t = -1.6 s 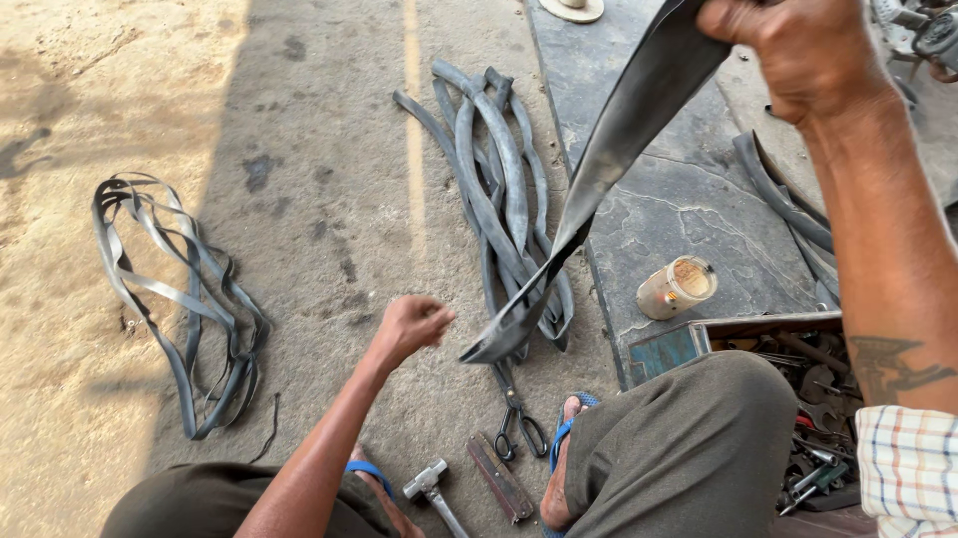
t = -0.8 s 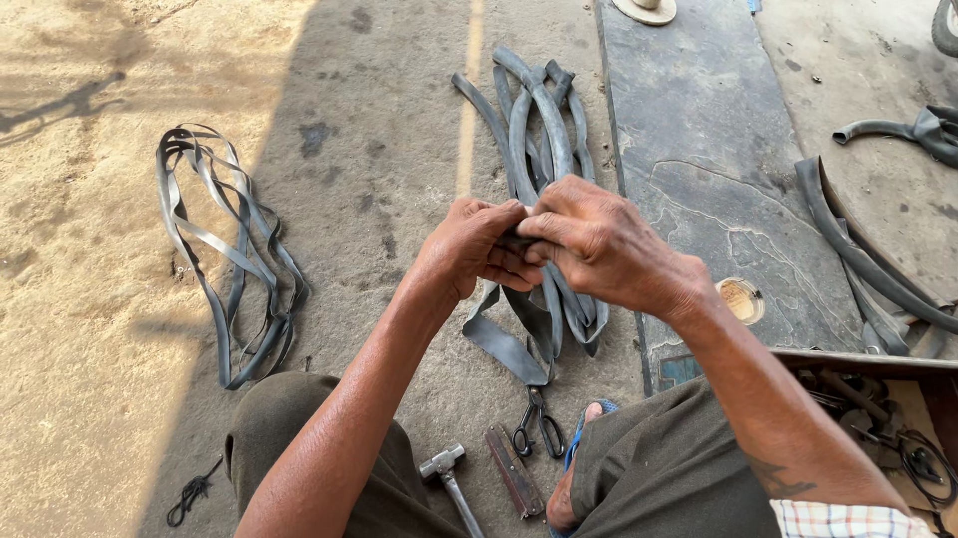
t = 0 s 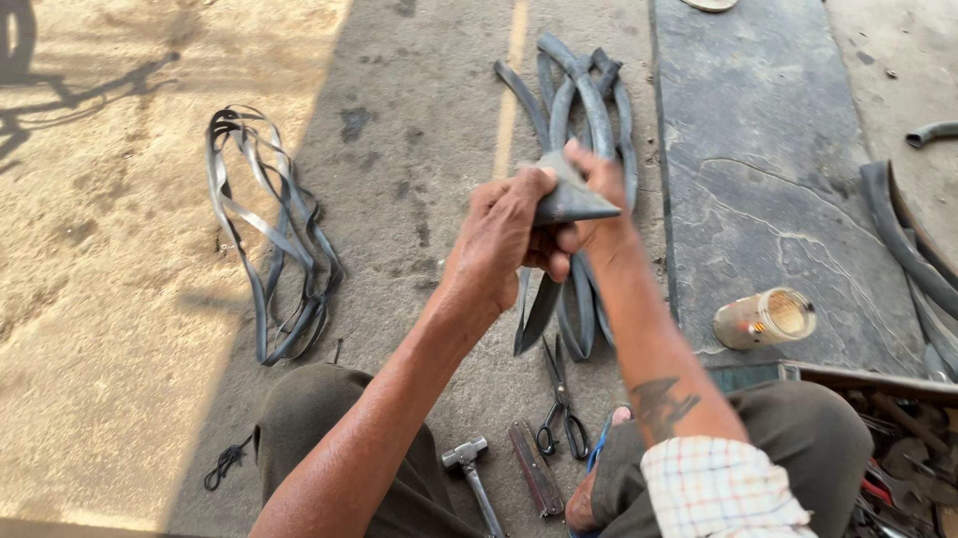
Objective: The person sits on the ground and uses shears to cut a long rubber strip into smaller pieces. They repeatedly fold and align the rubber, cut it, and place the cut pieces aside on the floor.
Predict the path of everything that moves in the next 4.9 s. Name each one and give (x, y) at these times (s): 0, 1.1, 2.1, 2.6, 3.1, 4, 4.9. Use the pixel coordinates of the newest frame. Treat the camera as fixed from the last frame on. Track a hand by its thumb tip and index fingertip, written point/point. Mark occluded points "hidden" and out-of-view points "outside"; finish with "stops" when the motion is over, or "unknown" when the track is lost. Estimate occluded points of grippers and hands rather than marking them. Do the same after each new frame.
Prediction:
wide gray rubber strip: (566, 202) (518, 259) (518, 261) (504, 255) (502, 268) stops
black-handled shears: (560, 398) (560, 398) (560, 398) (560, 398) (560, 398) (560, 398) (561, 372)
left hand: (541, 171)/(567, 209) (519, 324)/(520, 334) (532, 284)/(529, 301) (523, 283)/(515, 281) (514, 302)/(514, 310) (512, 313)/(509, 323) (518, 314)/(518, 318)
right hand: (564, 149)/(553, 154) (533, 324)/(530, 311) (570, 280)/(567, 278) (553, 288)/(554, 283) (541, 303)/(544, 290) (536, 310)/(530, 304) (545, 416)/(578, 391)

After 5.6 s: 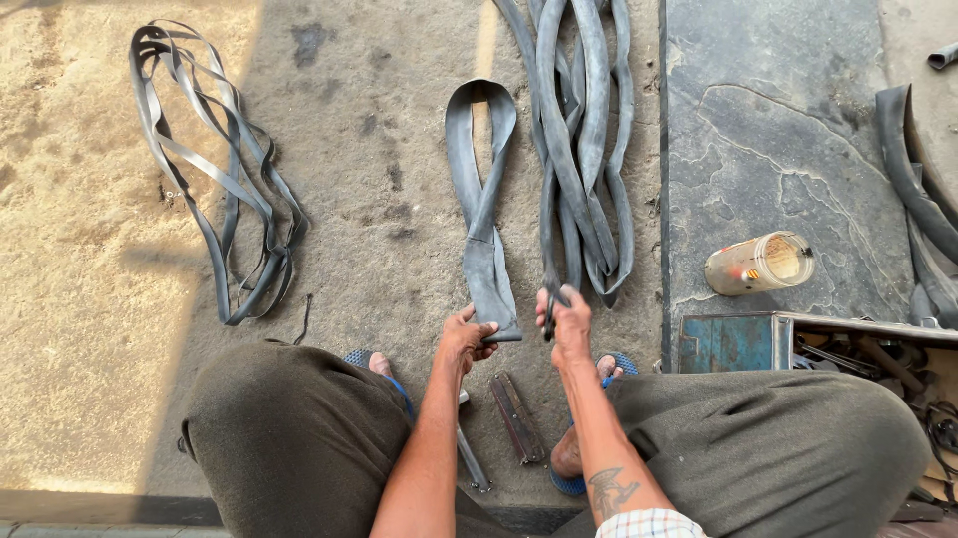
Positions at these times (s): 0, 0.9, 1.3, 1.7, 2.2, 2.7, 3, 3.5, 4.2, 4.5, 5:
wide gray rubber strip: (481, 247) (490, 254) (501, 261) (499, 257) (543, 223) (558, 159) (540, 124) (507, 99) (508, 107) stops
black-handled shears: (551, 291) (564, 324) (572, 328) (570, 321) hidden hidden (665, 45) (472, 263) (470, 233) (482, 230) (473, 231)
left hand: (496, 324)/(490, 306) (502, 322)/(493, 326) (497, 310)/(492, 321) (504, 294)/(509, 304) (534, 224)/(533, 218) (545, 173)/(549, 150) (525, 149)/(531, 115) (496, 130)/(490, 69) (502, 149)/(510, 83) (501, 148)/(508, 77) (504, 150)/(509, 89)
right hand: (541, 292)/(542, 288) (515, 316)/(524, 314) (524, 303)/(531, 290) (524, 298)/(533, 286) (586, 214)/(585, 182) (599, 188)/(619, 127) (636, 216)/(602, 180) (549, 388)/(518, 308) (527, 358)/(525, 295) (520, 351)/(530, 296) (519, 355)/(524, 294)

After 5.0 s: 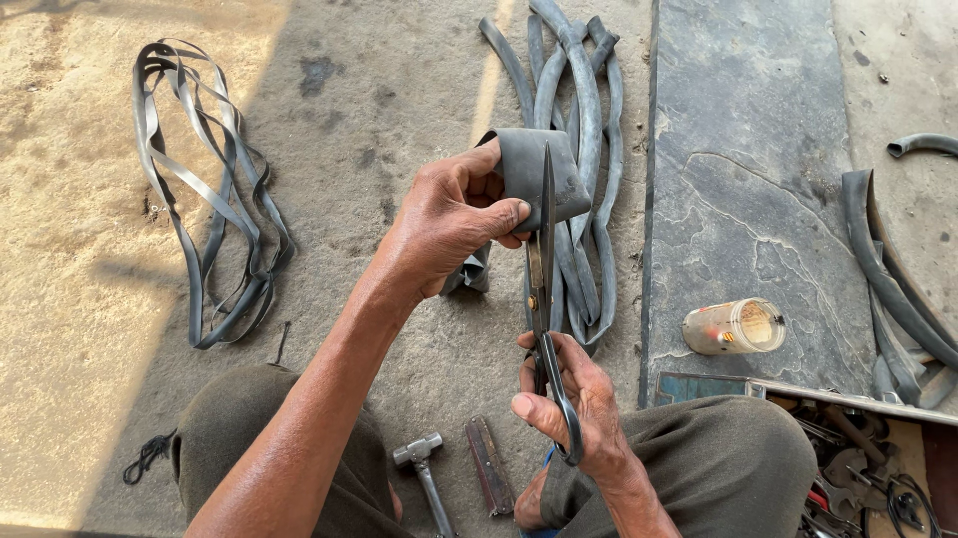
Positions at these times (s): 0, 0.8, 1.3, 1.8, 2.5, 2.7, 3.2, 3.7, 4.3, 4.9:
wide gray rubber strip: (536, 175) (534, 176) (532, 176) (534, 171) (525, 188) (558, 230) (564, 279) (560, 304) (556, 293) (508, 209)
black-handled shears: (539, 305) (538, 302) (537, 303) (534, 305) (591, 279) (691, 233) (658, 229) (660, 220) (642, 226) (580, 303)
left hand: (524, 208)/(533, 154) (527, 209)/(535, 156) (523, 209)/(529, 155) (520, 207)/(528, 151) (508, 209)/(520, 167) (539, 252)/(554, 216) (551, 299)/(561, 272) (542, 255)/(533, 312) (549, 270)/(558, 249) (504, 205)/(503, 161)
right hand: (523, 401)/(526, 340) (516, 392)/(523, 339) (513, 387)/(524, 342) (511, 388)/(522, 348) (554, 340)/(556, 307) (616, 299)/(639, 259) (602, 298)/(622, 258) (611, 301)/(622, 252) (593, 303)/(620, 257) (572, 397)/(554, 331)

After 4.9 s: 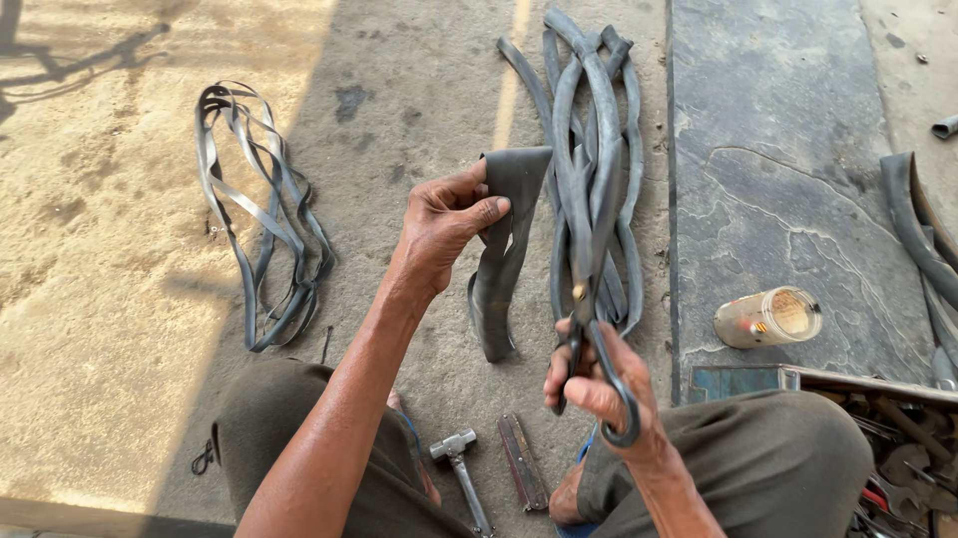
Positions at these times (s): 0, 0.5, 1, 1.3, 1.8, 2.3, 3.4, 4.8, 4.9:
wide gray rubber strip: (510, 209) (507, 195) (535, 221) (540, 221) (537, 224) (516, 220) (522, 225) (528, 222) (515, 222)
black-handled shears: (582, 296) (529, 322) (541, 288) (543, 296) (540, 296) (534, 315) (535, 304) stops
left hand: (506, 206)/(504, 164) (501, 198)/(499, 153) (532, 243)/(521, 179) (535, 251)/(518, 183) (534, 254)/(520, 185) (513, 213)/(517, 193) (520, 226)/(522, 197) (521, 229)/(518, 190) (512, 203)/(514, 203)
right hand: (576, 386)/(560, 325) (532, 407)/(520, 360) (524, 379)/(529, 332) (524, 379)/(531, 333) (519, 378)/(530, 336) (519, 397)/(530, 352) (517, 384)/(531, 343) (515, 376)/(530, 338) (513, 384)/(527, 343)

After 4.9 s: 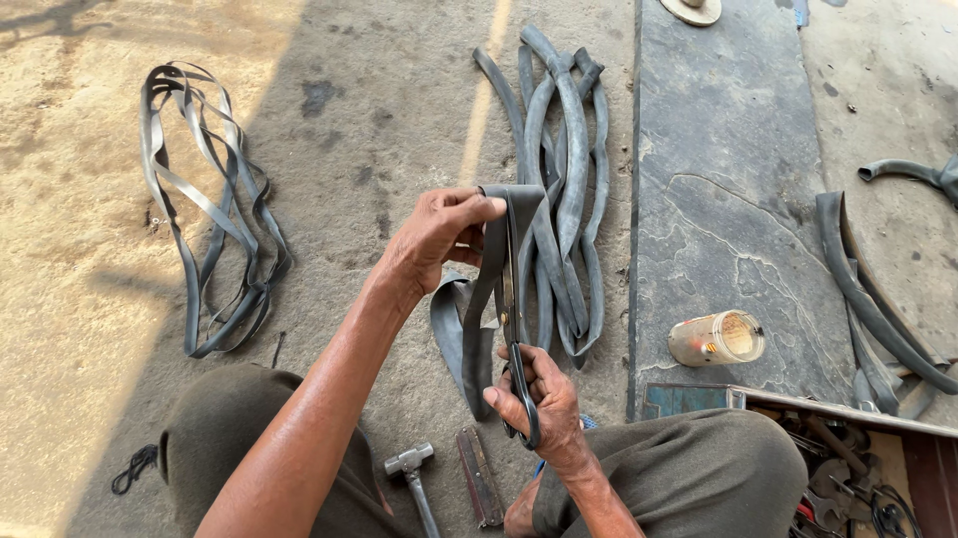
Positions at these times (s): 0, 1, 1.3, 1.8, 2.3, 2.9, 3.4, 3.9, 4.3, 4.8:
wide gray rubber strip: (501, 232) (519, 224) (516, 224) (494, 205) (522, 221) (520, 221) (501, 223) (518, 231) (518, 232) (510, 227)
left hand: (501, 212)/(501, 212) (511, 238)/(503, 191) (511, 244)/(513, 193) (485, 201)/(492, 172) (515, 239)/(506, 167) (513, 242)/(505, 174) (495, 220)/(500, 185) (510, 245)/(517, 187) stops

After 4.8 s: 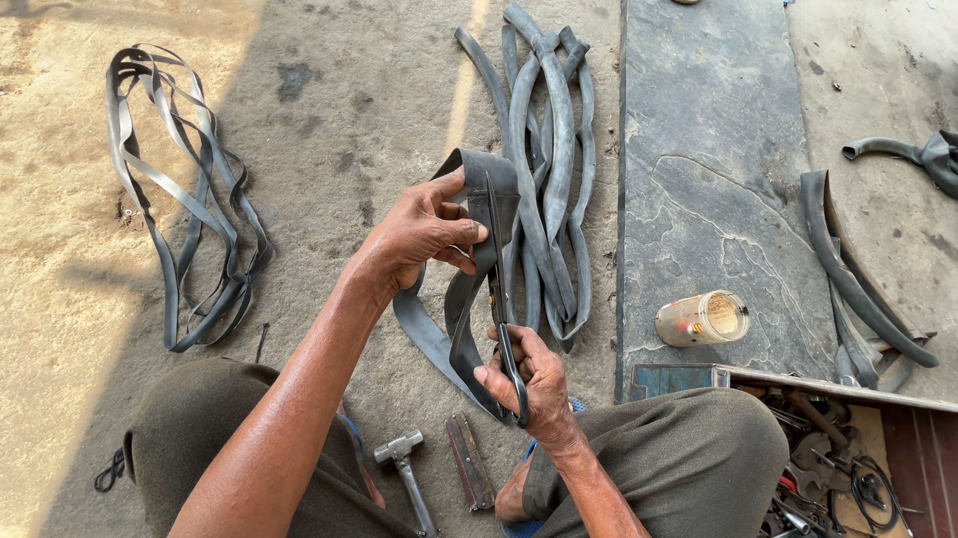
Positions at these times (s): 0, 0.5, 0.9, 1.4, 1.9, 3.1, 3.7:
left hand: (485, 233)/(490, 171) (483, 223)/(489, 179) (492, 233)/(483, 180) (485, 226)/(491, 184) (479, 223)/(479, 173) (475, 208)/(482, 183) (488, 234)/(478, 175)

